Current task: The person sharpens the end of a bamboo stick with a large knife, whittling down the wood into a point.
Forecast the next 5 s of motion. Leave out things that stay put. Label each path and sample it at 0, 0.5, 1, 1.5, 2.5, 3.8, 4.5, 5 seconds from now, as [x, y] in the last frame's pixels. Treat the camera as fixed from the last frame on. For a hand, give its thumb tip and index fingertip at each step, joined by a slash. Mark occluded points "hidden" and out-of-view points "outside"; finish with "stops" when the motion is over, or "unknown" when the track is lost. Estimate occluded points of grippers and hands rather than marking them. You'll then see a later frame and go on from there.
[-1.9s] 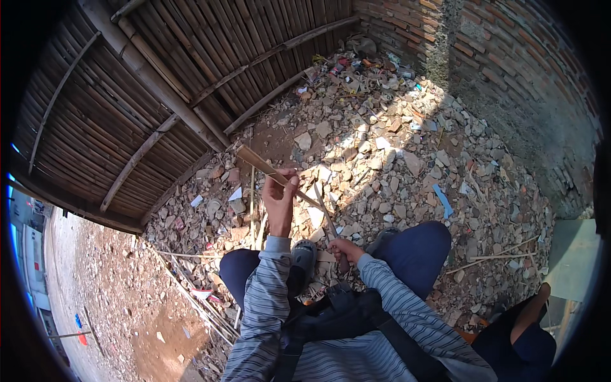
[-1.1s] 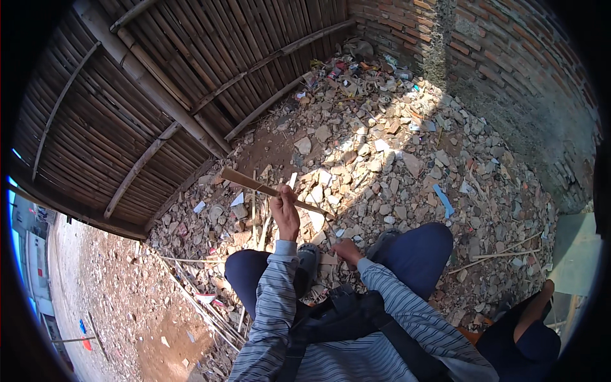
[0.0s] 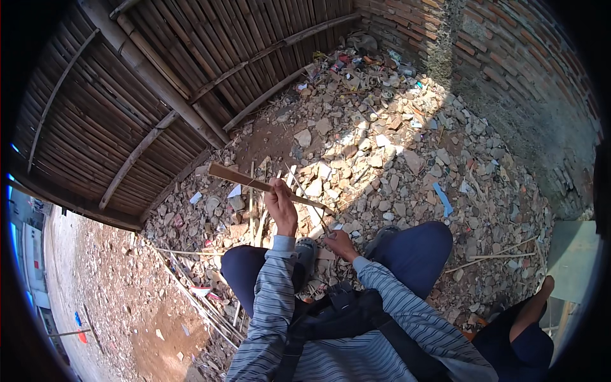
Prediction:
large machete knife: [317, 214] [327, 214] [330, 220] [324, 221] [328, 219] [329, 227] [327, 205] [324, 213]

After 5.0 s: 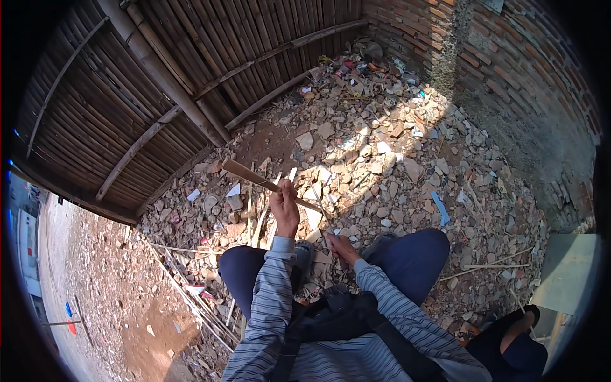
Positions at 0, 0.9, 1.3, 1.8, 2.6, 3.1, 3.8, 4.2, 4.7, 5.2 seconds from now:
long bamboo stick: [279, 190] [282, 190] [280, 189] [282, 189] [279, 190] [245, 217] [218, 251] [267, 222] [297, 234] [318, 205]
large machete knife: [325, 216] [325, 205] [335, 226] [332, 224] [315, 239] [317, 194] [324, 160] [328, 158] [328, 171] [334, 171]
left hand: [285, 180]/[292, 197] [287, 180]/[293, 195] [285, 180]/[293, 195] [284, 179]/[291, 197] [284, 180]/[290, 196] [222, 204]/[235, 227] [140, 298]/[163, 306] [193, 295]/[215, 291] [297, 258]/[262, 231] [325, 208]/[318, 220]
right hand: [329, 233]/[333, 246] [338, 225]/[333, 243] [342, 236]/[341, 255] [337, 232]/[337, 250] [322, 240]/[328, 246] [329, 231]/[334, 227] [343, 208]/[349, 207] [372, 202]/[381, 194] [372, 210]/[379, 200] [371, 214]/[378, 205]

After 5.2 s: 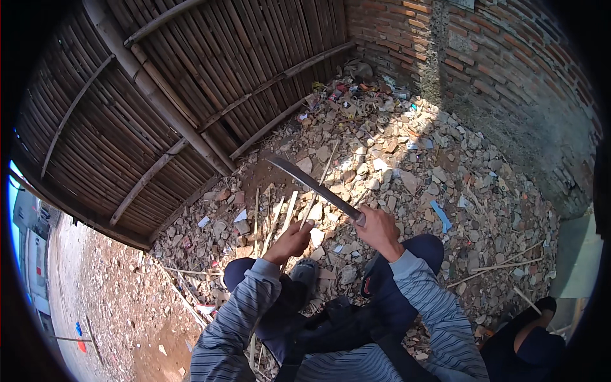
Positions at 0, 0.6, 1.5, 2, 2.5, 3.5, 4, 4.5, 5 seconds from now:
long bamboo stick: [305, 220] [319, 225] [319, 227] [319, 226] [321, 228] [323, 229] [320, 233] [315, 227] [312, 221]
large machete knife: [319, 189] [319, 189] [303, 212] [317, 192] [326, 182] [323, 182] [333, 174] [315, 179] [369, 139]
left hand: [312, 222]/[307, 234] [321, 233]/[315, 240] [320, 235]/[317, 244] [321, 237]/[317, 247] [320, 242]/[316, 249] [322, 244]/[315, 252] [320, 246]/[314, 253] [316, 241]/[310, 248] [311, 235]/[308, 244]
right hand: [357, 225]/[363, 216] [354, 219]/[357, 212] [346, 234]/[348, 224] [353, 225]/[357, 213] [360, 220]/[363, 208] [357, 222]/[360, 212] [361, 212]/[364, 202] [356, 206]/[358, 199] [387, 178]/[392, 180]

